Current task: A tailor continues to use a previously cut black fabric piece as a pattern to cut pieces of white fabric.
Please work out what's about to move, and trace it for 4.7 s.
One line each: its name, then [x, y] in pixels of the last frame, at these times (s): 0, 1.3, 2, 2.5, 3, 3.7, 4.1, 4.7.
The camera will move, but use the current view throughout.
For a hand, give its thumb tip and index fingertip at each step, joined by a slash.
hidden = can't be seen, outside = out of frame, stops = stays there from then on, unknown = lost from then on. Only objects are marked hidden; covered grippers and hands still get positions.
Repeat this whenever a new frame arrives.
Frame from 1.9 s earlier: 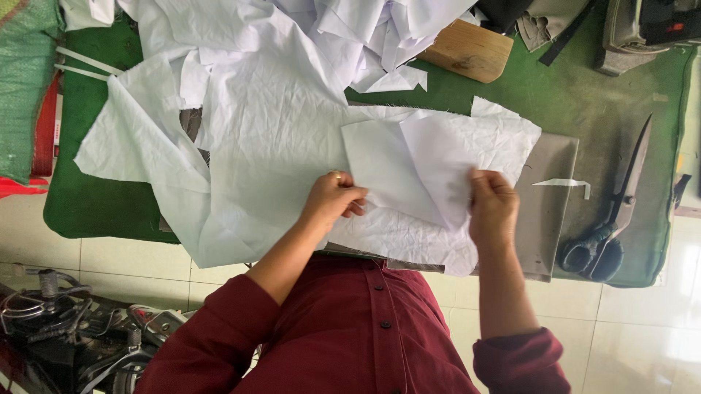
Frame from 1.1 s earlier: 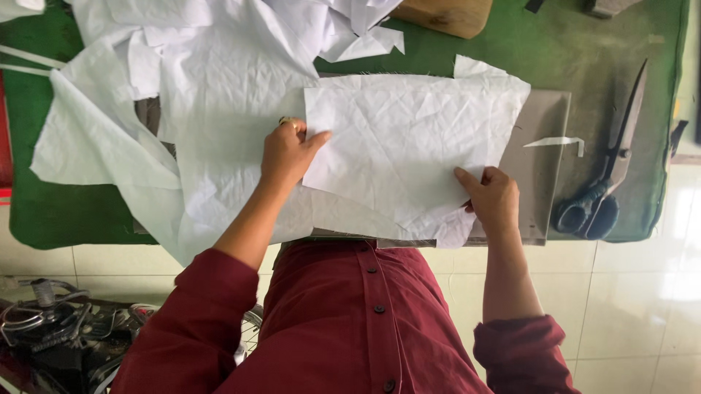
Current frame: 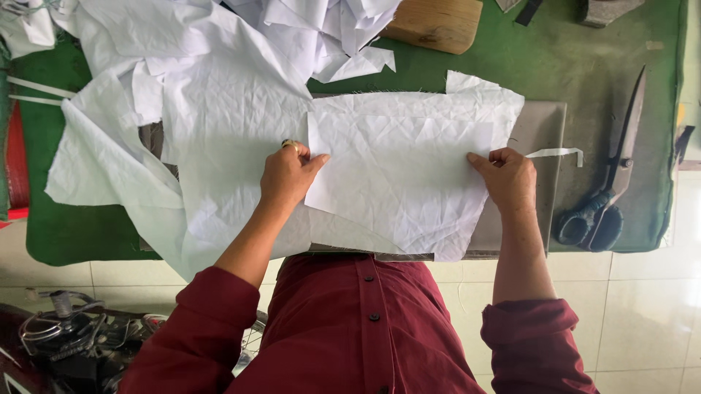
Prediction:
white fabric pattern piece: [396, 175] [379, 160] [379, 160] [379, 160] [379, 160] [387, 163] [389, 164] [393, 164]
large white fabric sheet: [225, 148] [225, 148] [191, 148] [200, 135] [214, 150] stops
left hand: [325, 157]/[308, 163] [270, 173]/[234, 129] [284, 102]/[290, 100] [266, 63]/[274, 42] [289, 179]/[276, 151] [314, 171]/[299, 174] stops
right hand: [470, 157]/[486, 163] [435, 164]/[476, 134] [346, 190]/[361, 141] [322, 203]/[318, 153] [491, 127]/[502, 120] [471, 134]/[480, 135] [471, 127]/[482, 133] [472, 128]/[486, 131]

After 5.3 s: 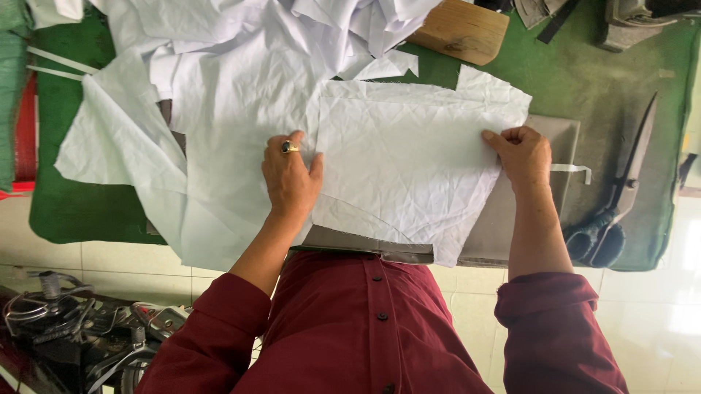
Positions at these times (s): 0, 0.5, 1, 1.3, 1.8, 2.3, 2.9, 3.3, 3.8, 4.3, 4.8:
large white fabric sheet: [230, 137] [230, 137] [230, 137] [230, 137] [241, 172] [277, 212] [289, 217] [282, 219] [278, 223] [246, 205] [243, 205]
large tailor's scissors: [621, 197] [621, 197] [621, 197] [621, 197] [639, 226] [581, 244] [535, 225] [521, 231] [513, 247] [470, 287] [468, 282]
left hand: [319, 159]/[301, 136] [374, 159]/[357, 111] [375, 155]/[360, 109] [369, 144]/[354, 112] [442, 274]/[430, 268] [460, 256]/[444, 252] [447, 254]/[444, 264] [444, 254]/[440, 266] [430, 265]/[428, 267] [384, 260]/[391, 250] [382, 251]/[381, 256]
right hand: [486, 131]/[502, 139] [418, 145]/[460, 114] [579, 181]/[628, 170] [582, 256]/[604, 232] [646, 258]/[620, 251] [652, 270]/[621, 265] [594, 240]/[590, 234] [580, 249]/[576, 245] [567, 274]/[549, 271] [502, 335]/[491, 323] [499, 332]/[487, 313]

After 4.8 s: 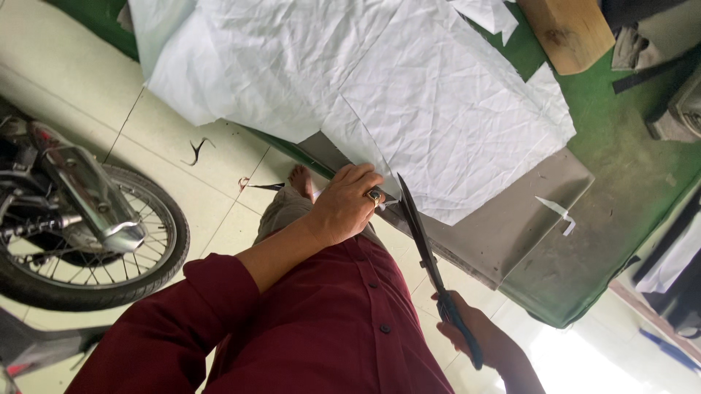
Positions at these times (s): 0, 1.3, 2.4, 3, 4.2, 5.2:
large white fabric sheet: [257, 66] [267, 38] outside outside stops
large tailor's scissors: [433, 268] [421, 218] [387, 200] [254, 122] [295, 51] outside
left hand: [377, 197]/[373, 202] [379, 198]/[367, 206] [292, 98]/[300, 81] [332, 37]/[359, 31] outside outside
right hand: [438, 323]/[432, 303] [442, 265]/[430, 255] [409, 265]/[396, 250] [225, 202]/[235, 191] [267, 144]/[273, 140] [247, 57]/[260, 56]

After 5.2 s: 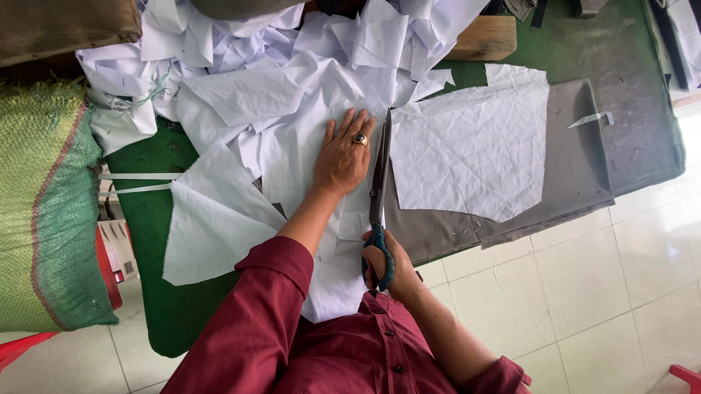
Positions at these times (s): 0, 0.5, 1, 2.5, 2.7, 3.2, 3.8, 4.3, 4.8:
large white fabric sheet: [287, 175] [299, 191] [414, 125] stops
large tailor's scissors: [378, 206] [433, 265] [591, 268] [499, 254] [508, 252] [533, 248] [571, 244] [574, 233] [575, 212]
left hand: [367, 144]/[373, 119] [345, 127]/[347, 102] [499, 196]/[505, 181] [528, 196]/[544, 184] [528, 199]/[544, 185] [526, 201]/[546, 185] [523, 201]/[539, 182] [533, 147]/[541, 118] [539, 146]/[542, 115]
right hand: [364, 254]/[360, 243] [441, 316]/[456, 319] [588, 310]/[569, 300] [469, 289]/[459, 283] [476, 290]/[469, 283] [511, 291]/[495, 280] [561, 297]/[543, 290] [575, 279]/[560, 276] [578, 258]/[569, 256]

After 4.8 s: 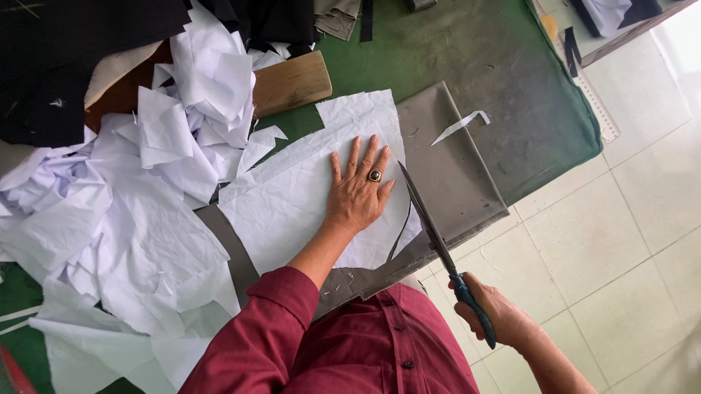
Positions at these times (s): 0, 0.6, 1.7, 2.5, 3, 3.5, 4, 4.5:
white fabric pattern piece: [312, 202] [312, 202] [312, 202] [312, 202] [324, 214] [357, 258] [340, 257] [340, 257]
large tailor's scissors: [440, 252] [425, 212] [447, 144] [483, 79] [488, 89] [488, 89] [488, 89] [484, 80]
twisted white fabric offcut strip: hidden hidden [412, 116] [415, 57] stops
left hand: [392, 182]/[386, 148] [391, 179]/[383, 144] [392, 177]/[380, 148] [403, 153]/[402, 137] [372, 257]/[368, 257] [404, 320]/[391, 298] [324, 240]/[282, 236] [437, 204]/[406, 183]
right hand: [452, 302]/[449, 296] [443, 267]/[444, 262] [457, 197]/[453, 183] [515, 116]/[511, 79] [413, 217]/[396, 209] [428, 293]/[421, 278] [430, 215]/[415, 174] [531, 125]/[519, 75]

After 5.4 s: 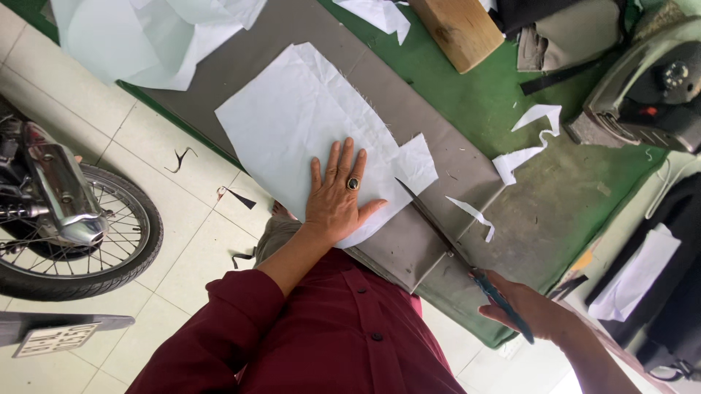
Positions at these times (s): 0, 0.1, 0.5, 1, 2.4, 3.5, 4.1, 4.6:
white fabric pattern piece: [307, 148] [307, 148] [307, 148] [307, 148] [307, 148] [326, 162] [334, 159] [330, 164]
large tailor's scissors: [458, 254] [454, 250] [456, 247] [436, 220] [371, 143] [516, 251] [531, 244] [531, 244]
left hand: [386, 204]/[363, 152] [387, 204]/[365, 152] [385, 203]/[363, 151] [385, 202]/[363, 152] [307, 108]/[291, 61] [268, 110]/[255, 102] [313, 151]/[328, 147] [319, 137]/[307, 117]
right hand: [479, 310]/[469, 277] [471, 298]/[463, 266] [478, 296]/[469, 289] [452, 271]/[456, 263] [387, 194]/[391, 179] [468, 284]/[514, 282] [409, 225]/[414, 216] [384, 171]/[396, 153]

